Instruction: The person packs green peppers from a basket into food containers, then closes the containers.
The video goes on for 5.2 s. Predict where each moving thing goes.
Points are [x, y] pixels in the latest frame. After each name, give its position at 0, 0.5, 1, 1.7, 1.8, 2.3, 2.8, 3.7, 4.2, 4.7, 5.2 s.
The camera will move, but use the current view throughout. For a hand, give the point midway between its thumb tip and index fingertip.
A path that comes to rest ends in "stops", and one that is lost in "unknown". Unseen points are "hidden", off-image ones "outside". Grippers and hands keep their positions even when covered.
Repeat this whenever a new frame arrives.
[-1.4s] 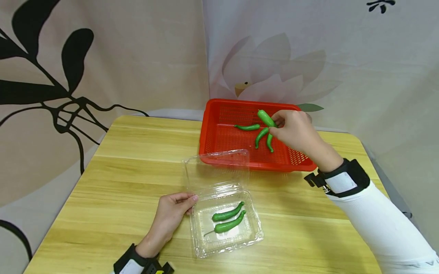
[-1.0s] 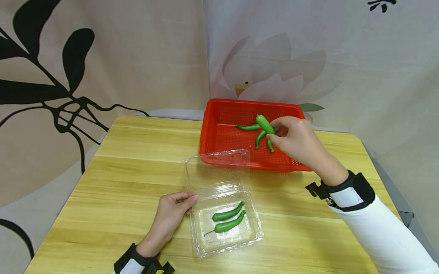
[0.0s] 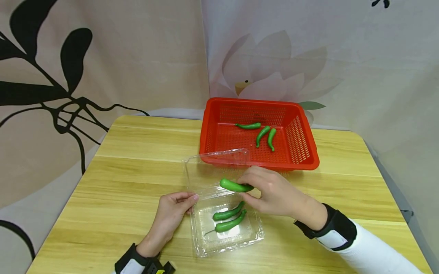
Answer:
green pepper: [236, 186] [227, 214] [229, 230] [229, 236] [229, 237] [233, 236] stops
right hand: [236, 190] [228, 217] [236, 232] [235, 236] [234, 236] [230, 232] [229, 210] [239, 164] [248, 133] [255, 120] [258, 122]

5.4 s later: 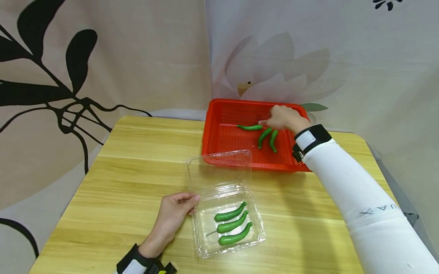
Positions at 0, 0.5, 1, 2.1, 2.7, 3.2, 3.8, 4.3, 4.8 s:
pair of green peppers: [268, 139] [268, 139] [267, 140] [279, 139] [278, 124] [276, 116] [270, 115] [264, 128] [259, 142]
right hand: [263, 126] [263, 131] [262, 135] [270, 136] [271, 123] [271, 116] [267, 117] [259, 130] [252, 144]

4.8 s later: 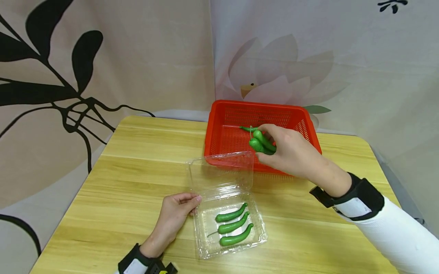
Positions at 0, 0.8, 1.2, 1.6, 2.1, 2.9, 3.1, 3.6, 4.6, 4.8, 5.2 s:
pair of green peppers: [262, 143] [242, 184] [234, 203] [228, 212] [225, 214] [224, 214] [224, 214] [230, 215] stops
right hand: [254, 146] [235, 186] [227, 203] [223, 214] [225, 217] [224, 215] [226, 215] [222, 214] [237, 165] [240, 153] [244, 128]

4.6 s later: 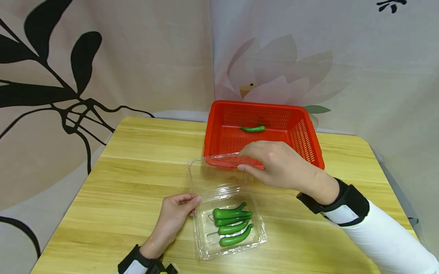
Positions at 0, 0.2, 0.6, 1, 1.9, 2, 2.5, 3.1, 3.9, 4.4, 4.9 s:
right hand: [236, 165] [239, 153] [243, 128] [244, 118] [249, 124] [250, 125] [252, 132] [253, 136] [252, 136] [257, 136] [258, 131]

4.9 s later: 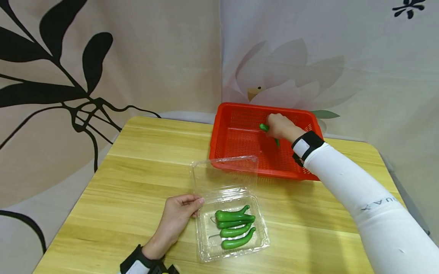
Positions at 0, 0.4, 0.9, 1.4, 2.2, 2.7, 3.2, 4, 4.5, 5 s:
green pepper: [270, 132] [267, 123] [272, 115] [275, 123] [265, 173] [245, 213] [240, 230] [237, 232] [255, 233] [255, 233]
right hand: [264, 134] [264, 126] [267, 118] [268, 125] [254, 173] [238, 212] [237, 227] [234, 228] [245, 210] [264, 195]

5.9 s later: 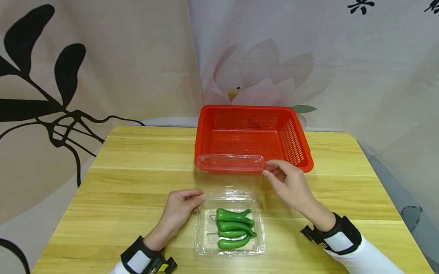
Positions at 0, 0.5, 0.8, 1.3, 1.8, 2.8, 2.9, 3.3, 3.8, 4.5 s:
clear plastic clamshell container: [230, 206] [237, 204] [239, 204] [242, 207] [246, 215] [246, 212] stops
left hand: [203, 195] [208, 193] [209, 193] [211, 191] [212, 192] [213, 192] [213, 193] [211, 195] [212, 215] [216, 226]
right hand: [262, 170] [264, 160] [267, 162] [275, 175] [279, 199] [277, 236] stops

